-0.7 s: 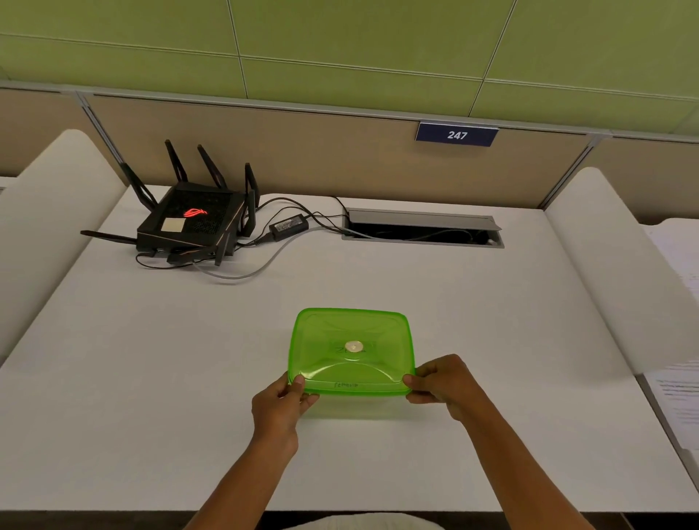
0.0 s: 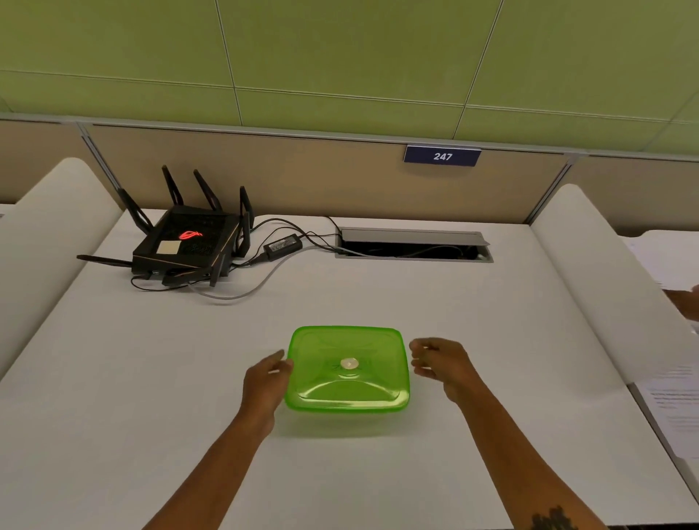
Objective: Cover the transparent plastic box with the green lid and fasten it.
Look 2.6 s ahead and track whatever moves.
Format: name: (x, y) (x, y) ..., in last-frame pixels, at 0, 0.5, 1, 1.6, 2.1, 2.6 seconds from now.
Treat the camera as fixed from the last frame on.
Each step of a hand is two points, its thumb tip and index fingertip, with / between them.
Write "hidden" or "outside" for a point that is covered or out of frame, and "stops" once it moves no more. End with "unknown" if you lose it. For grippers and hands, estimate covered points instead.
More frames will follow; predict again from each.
green plastic lid: (348, 367) (348, 368) (348, 367) (357, 338) (364, 274) (365, 263)
transparent plastic box: (347, 388) (347, 388) (348, 386) (356, 359) (363, 291) (365, 277)
left hand: (291, 365)/(285, 355) (296, 337)/(297, 339) (291, 338)/(290, 354) (302, 345)/(303, 335) (318, 281)/(319, 277) (321, 269)/(323, 267)
right hand: (411, 351)/(411, 352) (396, 335)/(398, 340) (400, 338)/(401, 346) (412, 351)/(410, 346) (414, 287)/(409, 282) (413, 273)/(408, 271)

